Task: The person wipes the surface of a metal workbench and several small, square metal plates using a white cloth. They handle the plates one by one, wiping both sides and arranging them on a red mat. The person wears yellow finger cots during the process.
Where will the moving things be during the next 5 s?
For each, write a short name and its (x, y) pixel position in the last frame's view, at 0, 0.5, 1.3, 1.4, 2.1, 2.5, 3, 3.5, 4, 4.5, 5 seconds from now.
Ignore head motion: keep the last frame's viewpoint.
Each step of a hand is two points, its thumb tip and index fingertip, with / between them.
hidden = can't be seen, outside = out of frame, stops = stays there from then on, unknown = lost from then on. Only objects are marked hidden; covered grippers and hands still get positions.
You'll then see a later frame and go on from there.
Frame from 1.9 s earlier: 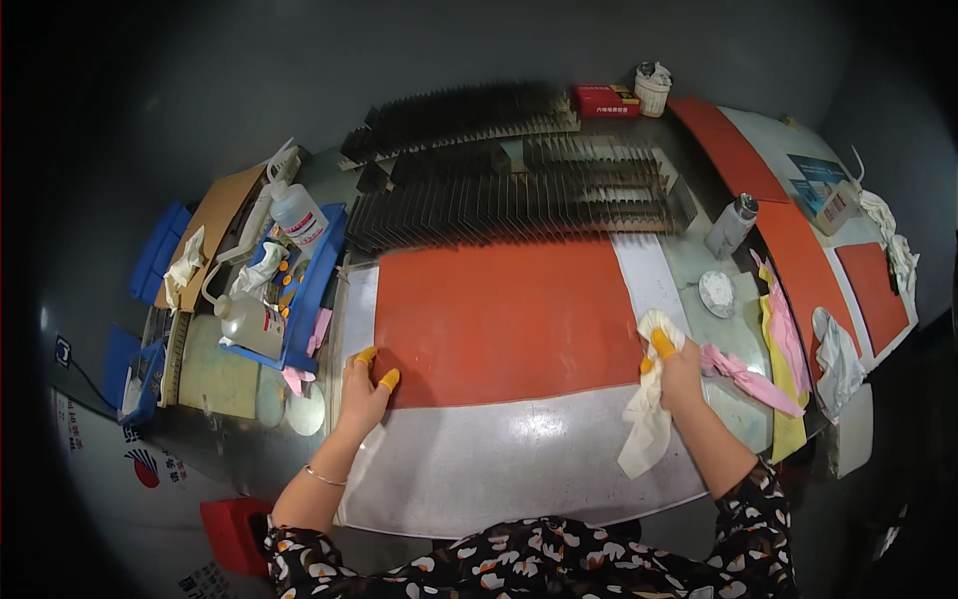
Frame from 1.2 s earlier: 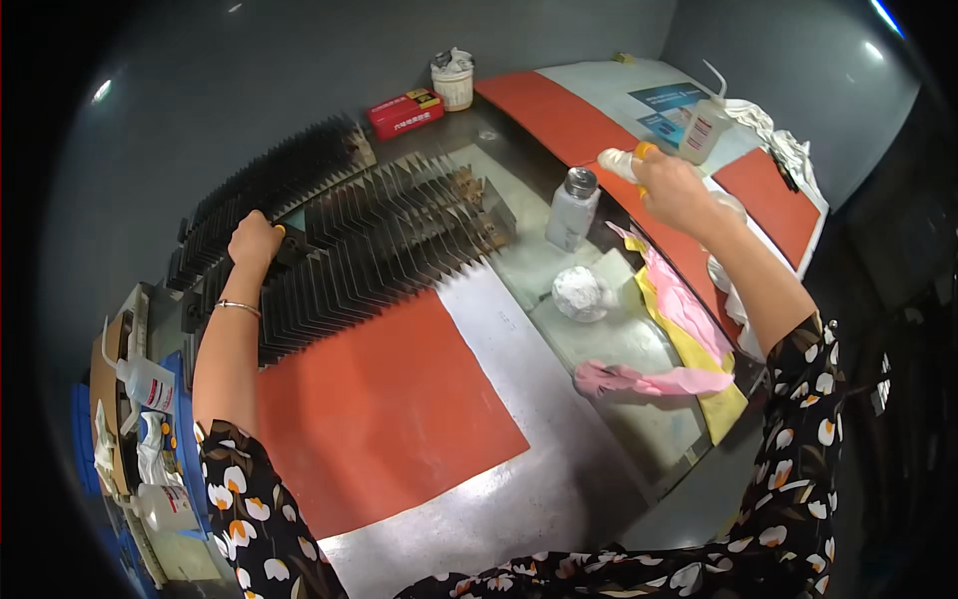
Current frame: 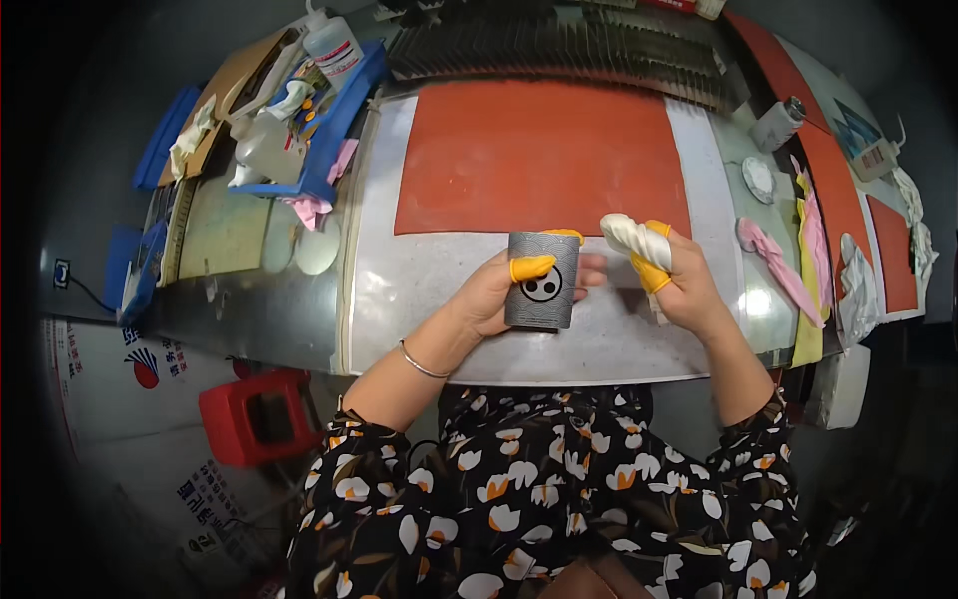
white cloth: (638, 244) (596, 281) (572, 300) (564, 289) (654, 264) (659, 282) (658, 287) (672, 272) (634, 269) (589, 300) (548, 294)
small metal plate: (540, 280) (523, 298) (538, 315) (541, 308) (438, 192) stops
small metal plate: hidden hidden hidden hidden hidden hidden (533, 23) (501, 162) (538, 324) (531, 305) (544, 314)
left hand: (547, 254)/(578, 247) (546, 324)/(562, 304) (572, 333)/(581, 325) (571, 329)/(578, 319) (459, 199)/(417, 164) (432, 118)/(416, 106) (541, 5)/outside (483, 124)/(533, 128) (548, 322)/(576, 304) (563, 332)/(579, 318) (568, 333)/(584, 320)
right hand: (637, 262)/(617, 233) (619, 306)/(586, 281) (615, 314)/(604, 302) (607, 308)/(596, 297) (657, 277)/(636, 259) (655, 279)/(641, 263) (658, 302)/(645, 284) (667, 259)/(653, 249) (638, 292)/(610, 270) (621, 321)/(601, 309) (595, 310)/(588, 298)

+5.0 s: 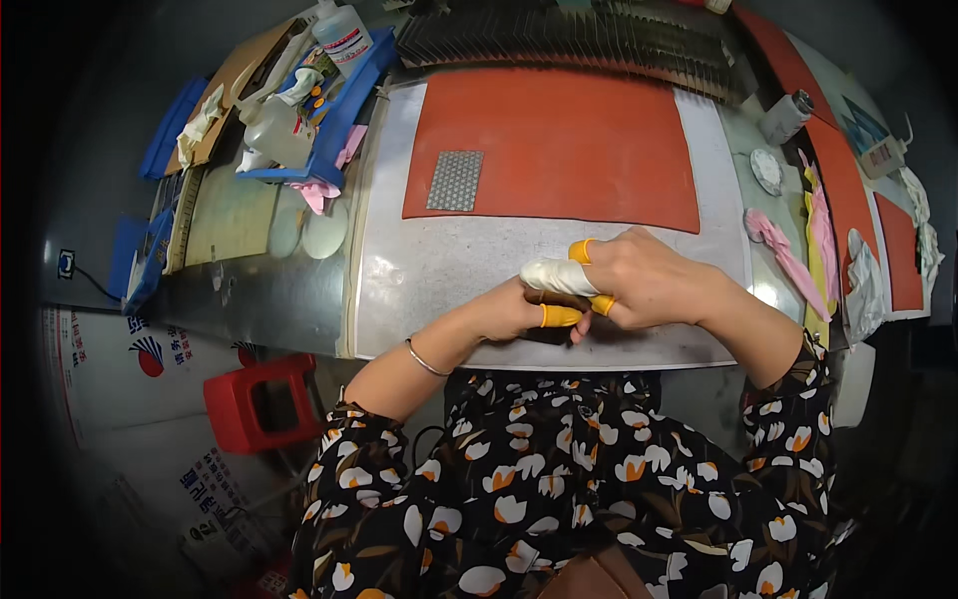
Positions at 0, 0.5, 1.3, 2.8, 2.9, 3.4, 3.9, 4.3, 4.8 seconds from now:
white cloth: (558, 277) (642, 270) (666, 268) (816, 101) (799, 99) (761, 198) (589, 274) (645, 264) (584, 257)
small metal plate: (554, 298) (487, 176) (520, 167) stops
small metal plate: hidden hidden (545, 7) (571, 237) (567, 220) (582, 236) (554, 291) (518, 241) (545, 257)
left hand: (577, 317)/(594, 305) (527, 186)/(501, 162) outside (578, 274)/(594, 229) (589, 252)/(601, 212) (605, 254)/(625, 219) (591, 308)/(607, 294) (552, 273)/(563, 236) (552, 271)/(546, 248)
right hand: (605, 294)/(598, 282) (652, 293)/(623, 267) (667, 289)/(647, 261) (821, 119)/(822, 115) (813, 115)/(818, 115) (775, 220)/(757, 190) (639, 287)/(616, 275) (674, 282)/(652, 265) (624, 276)/(614, 261)

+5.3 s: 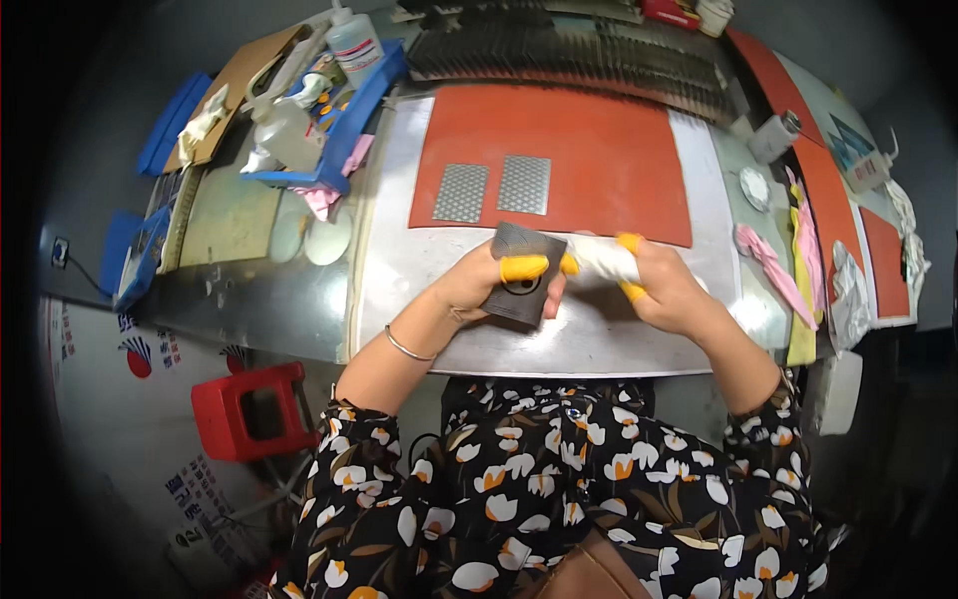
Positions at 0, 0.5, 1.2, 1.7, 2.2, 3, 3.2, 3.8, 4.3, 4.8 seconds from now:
white cloth: (605, 261) (624, 262) (660, 247) (701, 264) (703, 287) (689, 276) (659, 270) (607, 251) (611, 278) (563, 300)
small metal plate: (524, 276) (523, 209) (533, 209) (602, 191) stops
small metal plate: hidden hidden hidden hidden (538, 28) (542, 142) (534, 235) (528, 279) (531, 297) (542, 291)
left hand: (530, 243)/(565, 252) (473, 191)/(537, 184) (527, 167)/(562, 187) (585, 198)/(563, 158) (540, 13)/(524, 4) (507, 99)/(542, 102) (511, 211)/(553, 210) (544, 305)/(563, 267) (545, 316)/(570, 288) (573, 337)/(586, 327)
right hand: (630, 283)/(590, 253) (624, 283)/(611, 245) (657, 272)/(648, 231) (695, 277)/(691, 249) (694, 317)/(690, 269) (680, 285)/(670, 260) (659, 280)/(645, 251) (620, 277)/(591, 242) (628, 297)/(603, 281) (598, 309)/(599, 302)

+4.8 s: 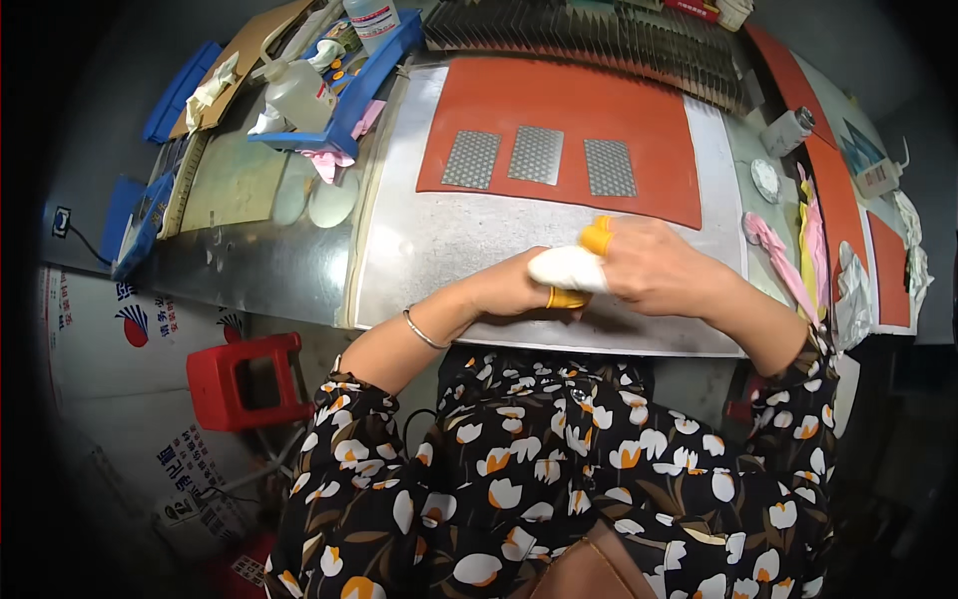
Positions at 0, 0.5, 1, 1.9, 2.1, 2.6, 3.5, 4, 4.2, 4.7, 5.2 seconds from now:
white cloth: (569, 270) (632, 265) (652, 246) (561, 259) (653, 249) (600, 226) (695, 275) (709, 294) (713, 306) (714, 301) (703, 287)
small metal plate: (547, 260) (557, 255) (556, 244) (547, 204) (536, 194) (562, 240) (659, 184) stops
small metal plate: hidden hidden hidden hidden hidden hidden hidden hidden (553, 10) outside (477, 77)
left hand: (577, 308)/(591, 299) (570, 282)/(579, 257) (575, 275)/(583, 251) (492, 172)/(570, 175) (546, 199)/(559, 199) (567, 254)/(571, 213) (661, 162)/(633, 156) outside outside outside (461, 43)/(484, 51)
right hand: (605, 281)/(606, 273) (657, 283)/(635, 265) (662, 264)/(649, 239) (582, 278)/(559, 249) (651, 274)/(641, 233) (607, 260)/(598, 227) (691, 280)/(682, 259) (707, 293)/(698, 285) (713, 306)/(705, 299) (705, 307)/(696, 297) (700, 294)/(694, 277)

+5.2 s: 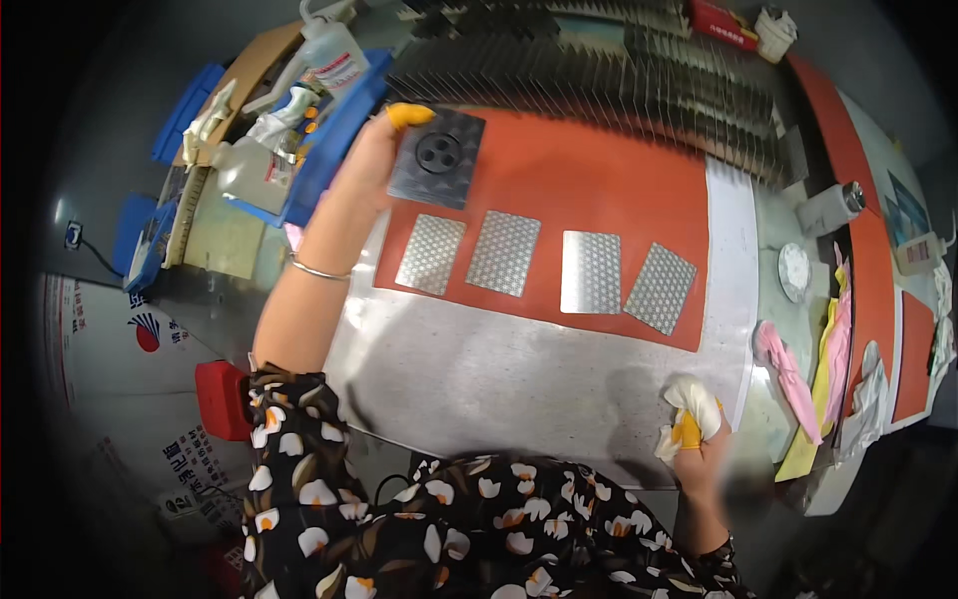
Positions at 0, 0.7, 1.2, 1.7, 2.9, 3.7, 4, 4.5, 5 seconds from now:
white cloth: (690, 409) (685, 409) (561, 381) (619, 377) (604, 392) (545, 421) (666, 392) (564, 449) (666, 363)
small metal plate: (437, 154) (532, 352) (529, 387) (526, 430) (521, 338) (512, 327) (549, 373) (541, 404) (503, 350)
left hand: (415, 111)/(445, 118) (567, 348)/(588, 328) (579, 396)/(599, 372) (558, 422)/(587, 413) (487, 275)/(553, 293) (488, 255)/(549, 285) (574, 392)/(581, 345) (559, 406)/(585, 358) (524, 358)/(542, 319)
right hand: (684, 417)/(682, 396) (681, 412)/(678, 391) (578, 422)/(584, 416) (631, 417)/(620, 390) (594, 414)/(579, 382) (553, 442)/(527, 425) (649, 414)/(649, 391) (572, 464)/(550, 451) (657, 382)/(658, 344)

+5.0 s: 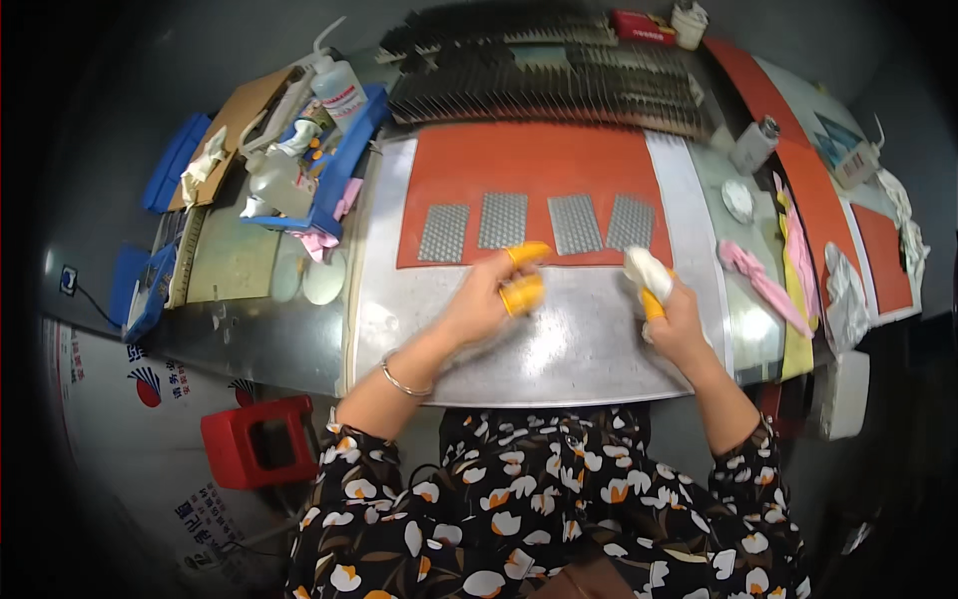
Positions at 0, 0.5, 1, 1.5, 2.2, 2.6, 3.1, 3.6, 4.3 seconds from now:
white cloth: (648, 274) (653, 318) (627, 326) (645, 335) (644, 338) (638, 339) (638, 338) (644, 339) (649, 336)
small metal plate: (501, 220) (501, 220) (501, 220) (501, 220) (501, 220) (501, 220) (501, 220) (496, 249) (511, 212)
small metal plate: (630, 223) (630, 223) (630, 223) (630, 223) (662, 229) (638, 230) stops
small metal plate: (519, 276) (452, 163) (447, 156) (428, 163) (436, 160) stops
left hand: (536, 285)/(542, 259) (478, 153)/(435, 151) (439, 122)/(452, 140) (411, 150)/(393, 139) (670, 268)/(675, 189) (581, 275)/(582, 194) (545, 272)/(561, 190) (482, 295)/(522, 216) (529, 241)/(533, 181)
right hand: (646, 294)/(637, 258) (651, 331)/(637, 302) (623, 341)/(607, 318) (642, 354)/(628, 332) (641, 357)/(630, 332) (640, 362)/(628, 335) (639, 361)/(629, 335) (646, 366)/(632, 332) (648, 360)/(635, 327)

